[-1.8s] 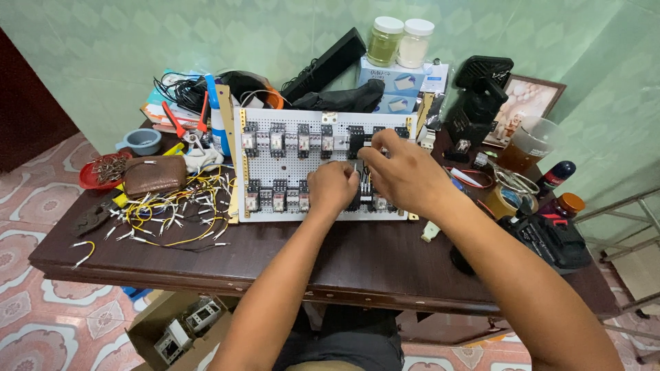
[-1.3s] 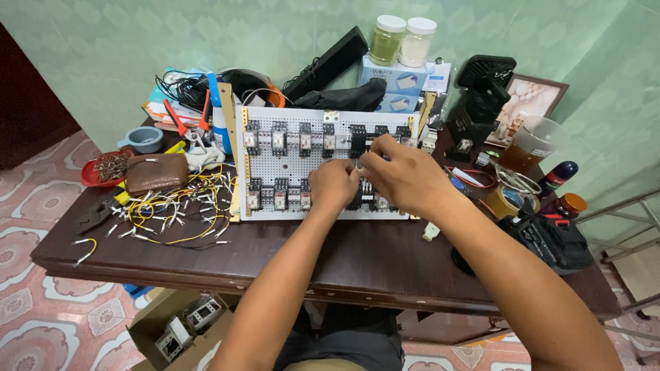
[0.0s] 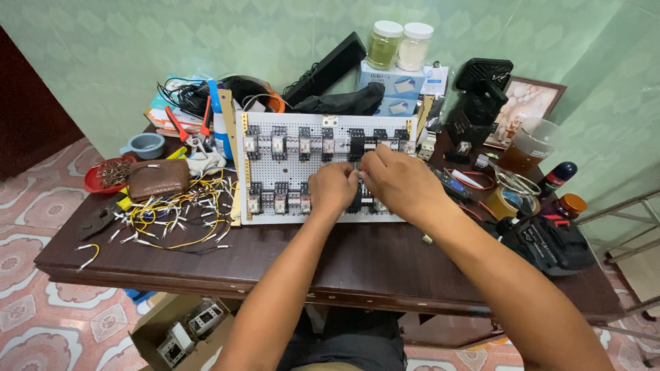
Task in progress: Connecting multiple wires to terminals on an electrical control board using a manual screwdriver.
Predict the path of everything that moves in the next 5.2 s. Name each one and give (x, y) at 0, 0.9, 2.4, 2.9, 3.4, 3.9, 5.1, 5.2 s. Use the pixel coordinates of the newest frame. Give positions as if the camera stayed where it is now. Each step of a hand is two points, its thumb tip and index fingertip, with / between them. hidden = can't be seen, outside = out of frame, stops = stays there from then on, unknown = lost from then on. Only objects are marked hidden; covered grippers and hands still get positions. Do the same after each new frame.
orange and blue screwdriver: (361, 169) (371, 171) (372, 171) (374, 171) (401, 195) (411, 207) (370, 192) (372, 192)
right hand: (372, 169)/(374, 169) (371, 182)/(372, 170) (372, 186)/(372, 172) (376, 185)/(376, 172) (406, 203)/(412, 190) (421, 210)/(427, 204) (367, 204)/(375, 195) (367, 203)/(375, 202)

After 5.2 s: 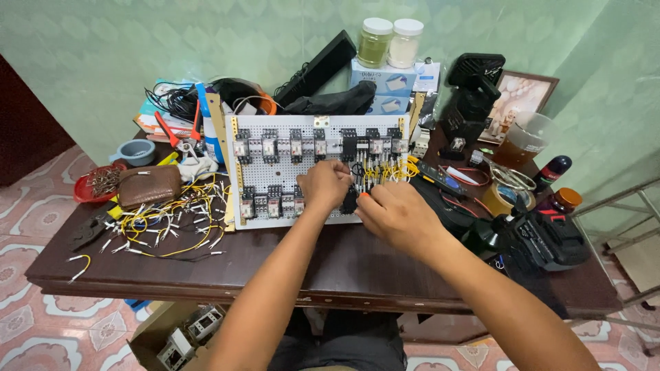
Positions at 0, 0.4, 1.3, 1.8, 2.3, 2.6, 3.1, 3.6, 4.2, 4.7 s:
orange and blue screwdriver: (363, 196) (360, 201) (362, 194) (366, 198) (369, 200) (369, 201) (370, 203) (406, 257) stops
right hand: (358, 207)/(367, 206) (361, 210)/(359, 204) (366, 202)/(360, 199) (370, 207)/(363, 203) (363, 213)/(367, 211) (365, 214)/(368, 214) (374, 212)/(370, 208) (429, 245)/(428, 243) (426, 245)/(424, 244) (423, 245)/(420, 244)

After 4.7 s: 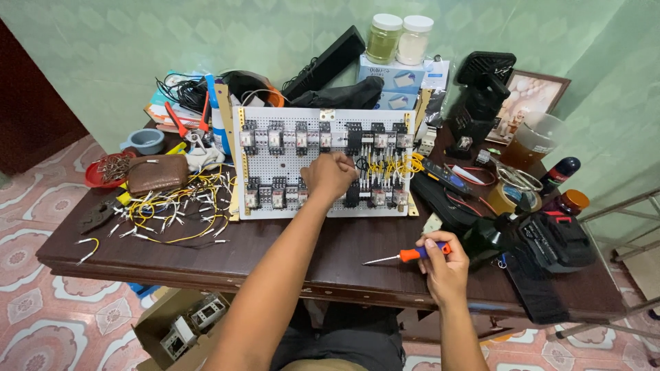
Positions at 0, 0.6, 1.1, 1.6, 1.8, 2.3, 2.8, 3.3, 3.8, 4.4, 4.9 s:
orange and blue screwdriver: (409, 255) (409, 255) (408, 256) (409, 256) (409, 255) (408, 255) (409, 255) (408, 256) (408, 256) (410, 253) (396, 204)
right hand: (429, 240)/(426, 238) (428, 242)/(427, 237) (427, 242)/(426, 238) (427, 242)/(426, 238) (428, 242)/(427, 238) (427, 242)/(427, 238) (428, 242)/(427, 238) (428, 242)/(427, 238) (427, 242)/(425, 237) (430, 241)/(429, 237) (399, 215)/(399, 212)

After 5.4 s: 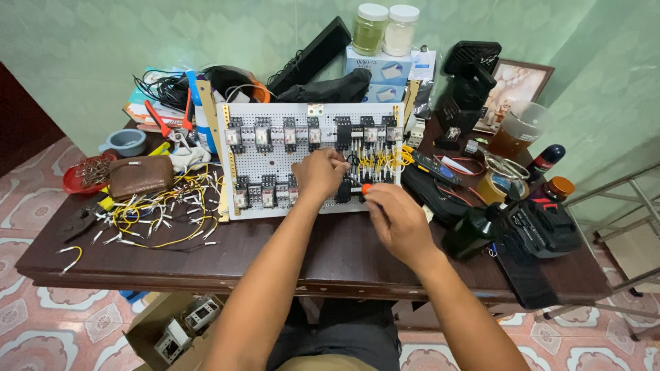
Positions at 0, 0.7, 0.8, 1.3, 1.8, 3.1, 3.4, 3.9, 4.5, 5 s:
orange and blue screwdriver: (368, 191) (356, 185) (357, 186) (361, 183) (387, 188) (399, 245) stops
right hand: (367, 201)/(363, 197) (357, 197)/(361, 184) (357, 198)/(360, 183) (357, 187)/(369, 181) (393, 187)/(400, 183) (418, 237)/(414, 241) stops

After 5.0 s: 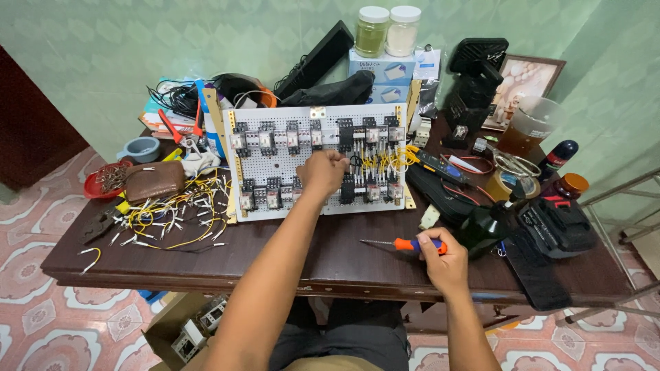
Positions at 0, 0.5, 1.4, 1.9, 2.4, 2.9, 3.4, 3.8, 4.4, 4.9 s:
orange and blue screwdriver: (403, 244) (406, 241) (414, 240) (413, 240) (410, 241) (409, 240) (409, 241) (427, 262) (372, 261) (340, 278)
short yellow wire with white ends: hidden hidden hidden hidden hidden (202, 212) (181, 198) (250, 190) (298, 218) (300, 221)
left hand: (349, 161)/(347, 160) (348, 171)/(342, 162) (136, 231)/(138, 231) (210, 237)/(209, 232) (223, 236)/(218, 237) (187, 212)/(192, 217) (162, 203)/(170, 195) (223, 196)/(234, 190) (276, 215)/(282, 207) (275, 219)/(280, 210)
right hand: (422, 235)/(418, 239) (426, 234)/(423, 236) (430, 227)/(427, 232) (431, 228)/(428, 231) (427, 229)/(425, 231) (428, 229)/(425, 232) (427, 228)/(424, 230) (437, 234)/(427, 241) (349, 261)/(346, 248) (323, 274)/(313, 259)

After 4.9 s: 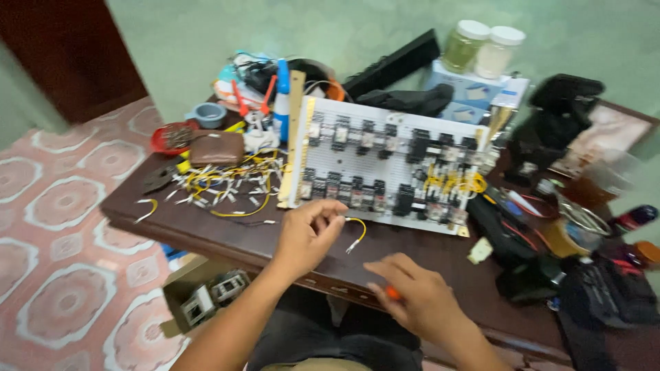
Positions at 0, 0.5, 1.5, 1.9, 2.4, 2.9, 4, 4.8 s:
orange and blue screwdriver: (394, 295) (424, 274) (445, 238) (449, 234) (442, 234) (441, 232) (479, 228) (476, 273)
short yellow wire with white ends: (363, 227) (388, 237) (408, 229) (412, 231) (412, 241) (413, 244) (427, 208) hidden
left hand: (339, 218)/(345, 211) (375, 231)/(381, 227) (408, 247)/(412, 223) (408, 246)/(412, 227) (410, 233)/(414, 237) (408, 244)/(409, 239) (423, 200)/(418, 202) (414, 178)/(410, 181)
right hand: (376, 286)/(369, 268) (391, 268)/(382, 263) (414, 223)/(412, 224) (421, 215)/(420, 219) (413, 220)/(411, 225) (413, 221)/(413, 228) (455, 203)/(447, 200) (503, 231)/(487, 224)

